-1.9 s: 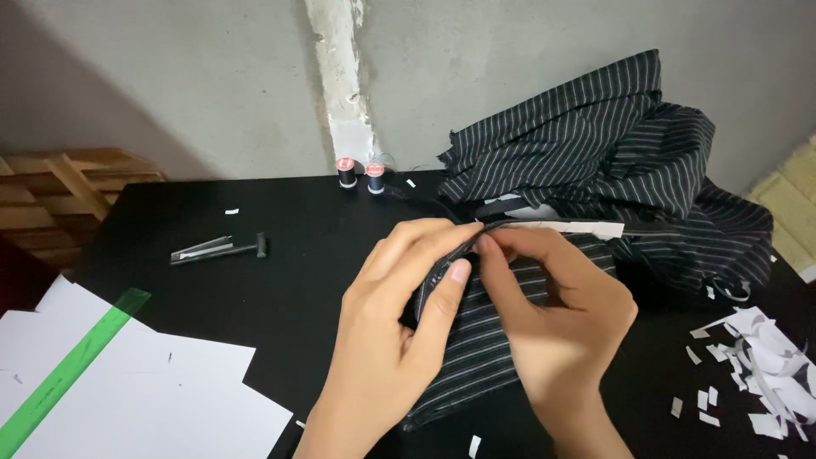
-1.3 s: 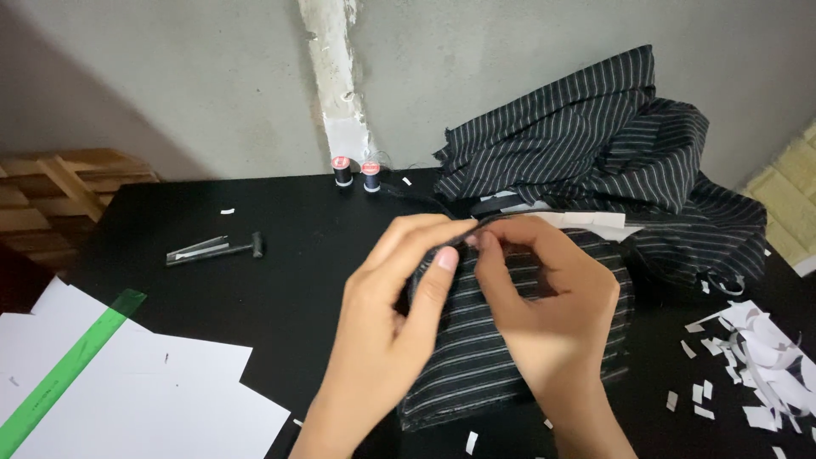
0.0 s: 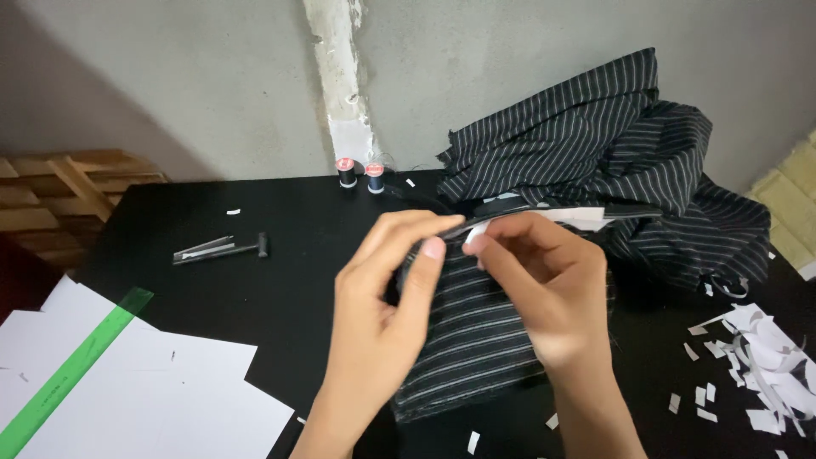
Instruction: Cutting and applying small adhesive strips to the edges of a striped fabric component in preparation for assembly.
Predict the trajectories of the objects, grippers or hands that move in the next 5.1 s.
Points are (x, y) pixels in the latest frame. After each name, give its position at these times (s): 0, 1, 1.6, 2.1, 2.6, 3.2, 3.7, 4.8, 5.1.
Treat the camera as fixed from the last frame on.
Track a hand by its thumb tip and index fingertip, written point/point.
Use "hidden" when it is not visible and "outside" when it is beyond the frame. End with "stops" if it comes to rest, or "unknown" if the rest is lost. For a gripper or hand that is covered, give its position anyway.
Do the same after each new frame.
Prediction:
black striped fabric panel: (491, 316) (481, 321) (512, 300) (499, 292) (512, 304) (509, 268) (517, 263) (522, 265) (517, 270)
small white tape backing piece: (476, 233) (518, 318) stops
left hand: (432, 241)/(461, 222) (435, 271)/(439, 252) (424, 247)/(443, 230) (420, 260)/(449, 233) (435, 272)/(467, 245) (432, 255)/(466, 228) (439, 251)/(470, 229) (442, 255)/(475, 233) (442, 255)/(474, 234)
right hand: (477, 243)/(474, 244) (511, 227)/(495, 233) (463, 231)/(462, 229) (460, 238)/(459, 236) (482, 239)/(473, 247) (481, 241)/(479, 236) stops

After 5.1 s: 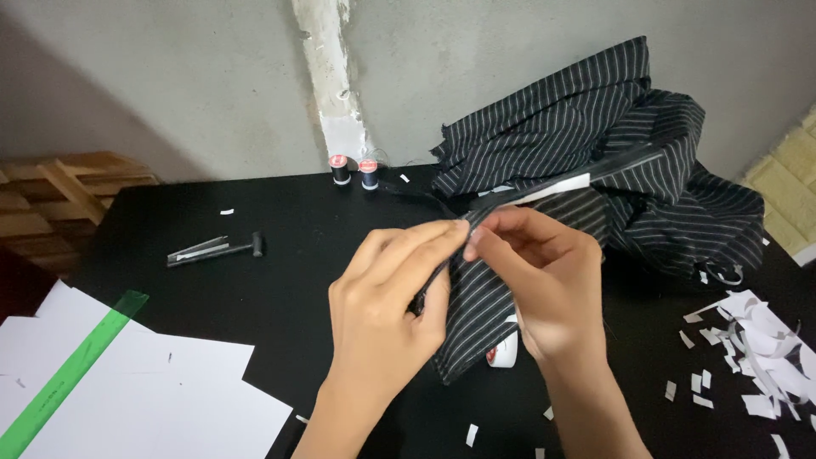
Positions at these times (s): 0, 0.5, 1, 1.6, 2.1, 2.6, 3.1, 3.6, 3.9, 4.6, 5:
black striped fabric panel: (510, 265) (503, 263) (499, 247) (505, 264) (445, 243) (463, 228) (505, 278) (516, 269) (516, 262) (519, 242) (522, 228)
small white tape backing piece: hidden hidden hidden (470, 230) (501, 243) (493, 336) (483, 447) stops
left hand: (434, 253)/(465, 231) (428, 250)/(458, 224) (429, 239)/(455, 218) (444, 253)/(463, 221) (352, 224)/(359, 201) (350, 236)/(362, 195) (406, 270)/(449, 206) (416, 264)/(459, 214) (417, 271)/(461, 215) (416, 268)/(461, 206) (417, 259)/(465, 205)
right hand: (475, 233)/(475, 233) (468, 232)/(466, 232) (463, 236)/(465, 226) (472, 233)/(471, 235) (512, 246)/(495, 253) (549, 289)/(526, 297) (456, 223)/(450, 215) (470, 215)/(470, 208) (470, 216)/(471, 208) (468, 219)/(471, 207) (483, 221)/(475, 212)

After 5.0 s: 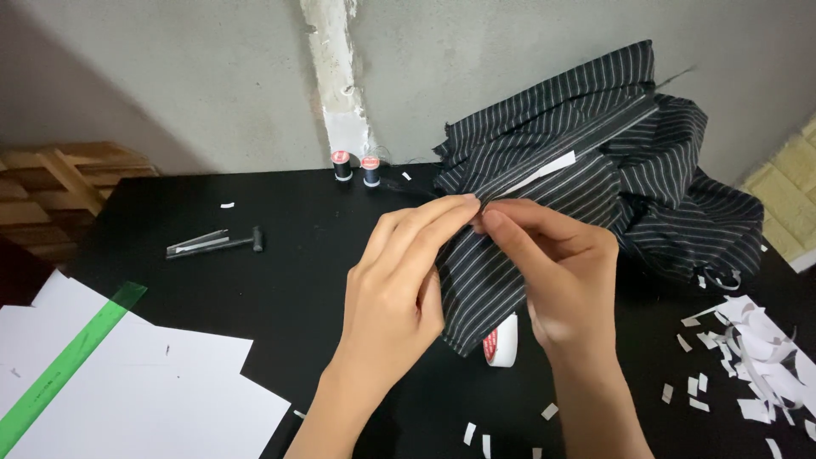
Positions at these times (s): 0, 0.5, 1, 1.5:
black striped fabric panel: (529, 227) (528, 231) (535, 251) (527, 252)

